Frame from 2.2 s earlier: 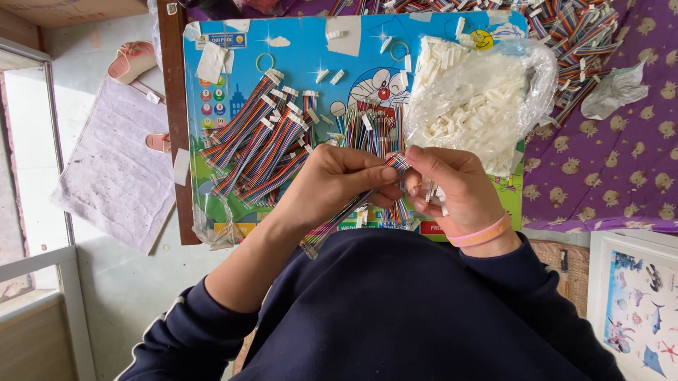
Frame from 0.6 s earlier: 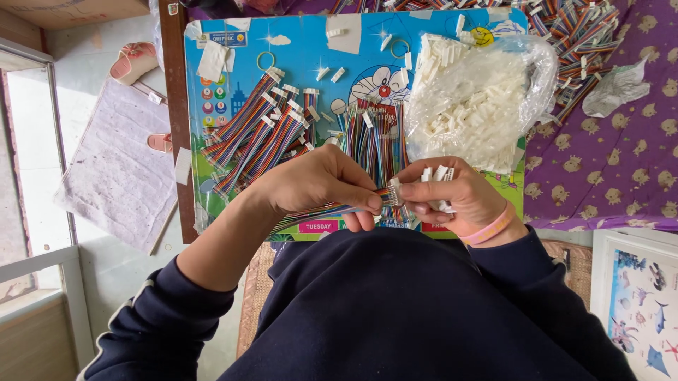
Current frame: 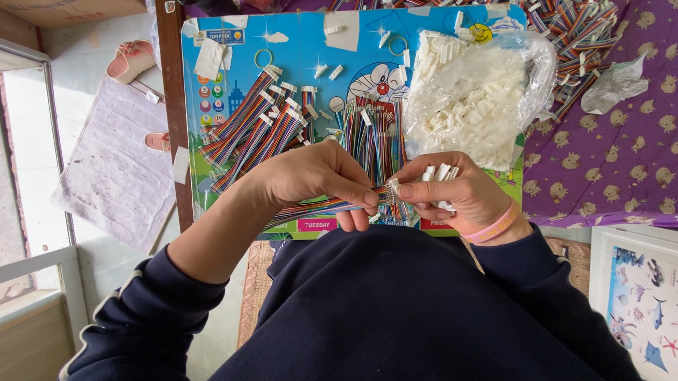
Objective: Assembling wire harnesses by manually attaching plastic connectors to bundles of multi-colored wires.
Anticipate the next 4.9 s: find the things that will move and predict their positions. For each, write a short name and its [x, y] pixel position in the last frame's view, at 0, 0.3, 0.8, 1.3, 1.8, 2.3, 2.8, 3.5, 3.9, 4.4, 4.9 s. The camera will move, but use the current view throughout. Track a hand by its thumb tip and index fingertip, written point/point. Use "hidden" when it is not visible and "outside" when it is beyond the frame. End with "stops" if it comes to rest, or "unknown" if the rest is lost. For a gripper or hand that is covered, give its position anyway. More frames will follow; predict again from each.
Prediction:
handful of white plastic connectors: [442, 184] [440, 183] [439, 182] [440, 183] [438, 182] [432, 184] [426, 187] [428, 184] [419, 188] [424, 188] [429, 189]
white plastic connector: [394, 188] [396, 189] [392, 186] [393, 190] [392, 187] [390, 186] [386, 190] [386, 182] [380, 184] [382, 186] [386, 190]
left hand: [378, 207]/[379, 208] [380, 204]/[380, 203] [380, 198]/[380, 202] [381, 204]/[382, 205] [376, 195]/[378, 204] [380, 198]/[378, 209] [372, 196]/[376, 213] [377, 189]/[383, 214] [370, 189]/[366, 206] [361, 191]/[361, 207] [359, 167]/[369, 173]
right hand: [405, 197]/[400, 185] [404, 191]/[396, 183] [397, 189]/[395, 182] [400, 197]/[399, 188] [396, 190]/[398, 184] [392, 190]/[395, 183] [385, 196]/[388, 186] [388, 185]/[390, 179] [378, 186]/[381, 181] [383, 190]/[383, 182] [385, 192]/[385, 184]

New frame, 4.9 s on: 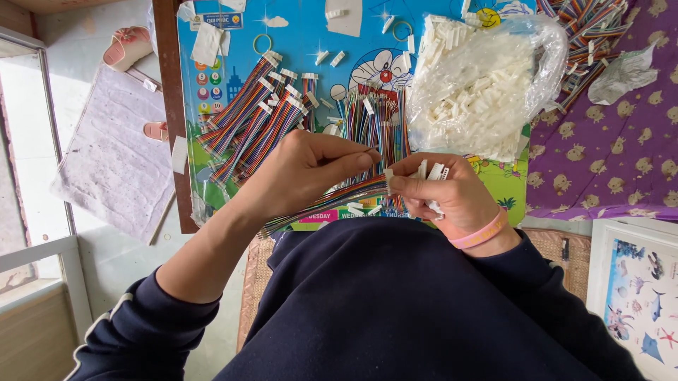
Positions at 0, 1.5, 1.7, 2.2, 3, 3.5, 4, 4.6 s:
multicolored wire bundle: hidden hidden hidden hidden [406, 150] [406, 150] [419, 168] [412, 118]
handful of white plastic connectors: [433, 180] [438, 181] [437, 178] [431, 178] [459, 166] [453, 164] [448, 163] [446, 175]
left hand: [362, 157]/[372, 163] [367, 167]/[367, 192] [372, 173]/[358, 204] [379, 177]/[368, 201] [354, 158]/[336, 160] [383, 161]/[342, 114] [375, 152]/[358, 117] [414, 131]/[414, 142]
right hand: [388, 183]/[388, 175] [394, 183]/[393, 174] [394, 182]/[393, 173] [386, 184]/[386, 175] [449, 131]/[430, 142] [417, 183]/[419, 179] [419, 171]/[429, 176] [418, 154]/[416, 169]

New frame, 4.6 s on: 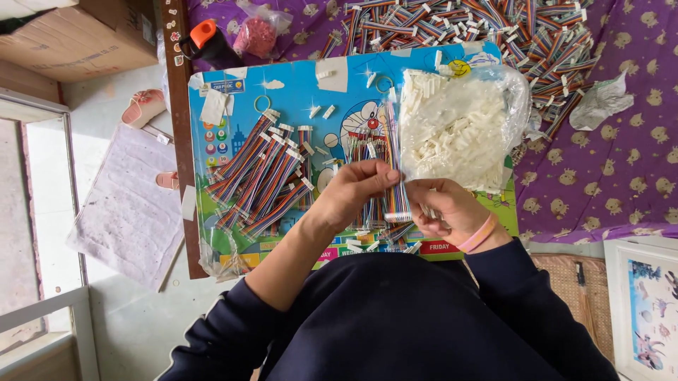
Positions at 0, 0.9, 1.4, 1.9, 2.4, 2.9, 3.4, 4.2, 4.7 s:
multicolored wire bundle: [394, 164] [367, 144] [356, 162] [359, 221] [357, 219] [349, 226] [342, 223] [326, 228] [321, 228]
handful of white plastic connectors: [432, 212] [426, 198] [419, 212] [430, 191] [427, 200] [429, 199] [425, 212] [429, 212] [432, 213]
white plastic connector: hidden hidden hidden hidden hidden [400, 183] [396, 190] [389, 200] [387, 207]
left hand: [397, 175]/[398, 184] [392, 167]/[398, 180] [325, 101]/[341, 95] [397, 185]/[399, 196] [393, 185]/[399, 196] [387, 205]/[391, 211] [385, 207]/[391, 210] [377, 217]/[380, 223] [378, 218]/[377, 226]
right hand: [405, 193]/[405, 207] [389, 197]/[399, 211] [381, 208]/[393, 233] [400, 163]/[397, 178] [398, 166]/[394, 173] [406, 177]/[395, 171] [393, 196]/[377, 186] [399, 203]/[383, 190] [396, 207]/[385, 195]

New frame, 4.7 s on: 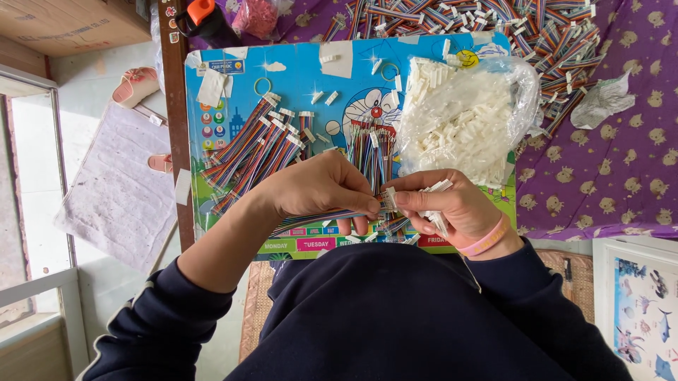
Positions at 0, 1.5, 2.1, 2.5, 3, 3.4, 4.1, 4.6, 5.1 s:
multicolored wire bundle: [323, 217] [310, 214] [309, 215] [313, 215] [321, 218] [323, 218] [323, 215] [326, 214] [327, 210]
handful of white plastic connectors: [435, 206] [417, 201] [415, 198] [415, 192] [428, 199] stops
white plastic connector: [390, 198] [377, 197] [375, 197] [380, 203] [384, 204] [382, 200] [386, 194] stops
left hand: [381, 209]/[380, 218] [366, 202]/[365, 211] [362, 199]/[361, 208] [369, 205]/[372, 211] [378, 206]/[377, 217] [376, 202]/[374, 214] [380, 199]/[379, 212] [378, 201]/[380, 214] [385, 206]/[385, 215]
right hand: [400, 199]/[388, 186] [379, 195]/[371, 188] [375, 191]/[370, 187] [382, 201]/[376, 195] [392, 204]/[388, 197] [389, 198]/[386, 193] [392, 191]/[389, 186] [394, 197]/[391, 194] [394, 204]/[394, 197]

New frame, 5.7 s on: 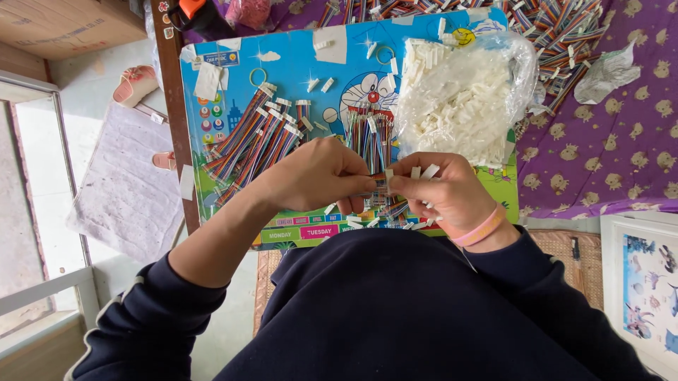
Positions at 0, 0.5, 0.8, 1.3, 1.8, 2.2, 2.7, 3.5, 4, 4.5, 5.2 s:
multicolored wire bundle: [326, 196] [331, 205] [327, 200] [324, 189] [331, 173] [334, 179] [272, 165] stops
multicolored wire bundle: hidden hidden hidden hidden hidden hidden [424, 194] [426, 138] [391, 127] [378, 128] [379, 127]
handful of white plastic connectors: [425, 182] [424, 190] [418, 185] [416, 183] [429, 186] [427, 192] [487, 171] [446, 200] [436, 196] [437, 198] [452, 194]
white plastic connector: [389, 180] [389, 182] [385, 183] [384, 180] [396, 169] [393, 171] [318, 153] stops
left hand: [373, 182]/[373, 202] [378, 186]/[381, 208] [374, 189]/[374, 205] [378, 187]/[370, 209] [377, 179]/[367, 183] [381, 183]/[370, 190] [377, 179]/[378, 182] [420, 193]/[425, 199] [410, 190]/[419, 195] [400, 174]/[404, 186] [391, 138]/[401, 153]
right hand: [392, 183]/[392, 176] [389, 185]/[389, 180] [382, 187]/[385, 183] [382, 182]/[384, 177] [395, 172]/[394, 167] [394, 174]/[392, 169] [489, 129]/[463, 136] [406, 203]/[402, 208] [399, 196]/[401, 209] [394, 198]/[402, 211] [405, 195]/[416, 210]

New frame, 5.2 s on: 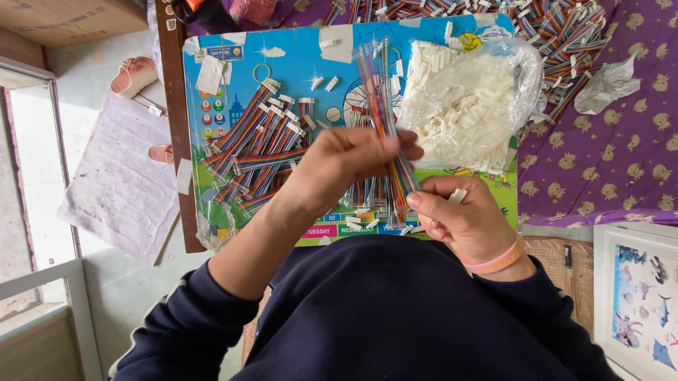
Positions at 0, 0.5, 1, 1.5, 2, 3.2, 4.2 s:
multicolored wire bundle: [386, 127] [392, 119] [390, 127] [378, 148] [369, 218] [352, 220] [345, 222]
handful of white plastic connectors: [457, 197] [457, 196] [455, 202] [448, 214] [474, 169] [449, 181] [428, 209]
left hand: [400, 138]/[409, 153] [402, 175]/[408, 190] [407, 146]/[408, 166] [369, 104]/[383, 113] [419, 183]/[417, 194] [409, 185]/[412, 195] [393, 205]/[397, 212]
right hand: [409, 196]/[419, 212] [411, 192]/[421, 208] [406, 200]/[419, 216] [402, 211]/[410, 227] [417, 158]/[417, 173] [408, 155]/[403, 186] [403, 185]/[386, 170]

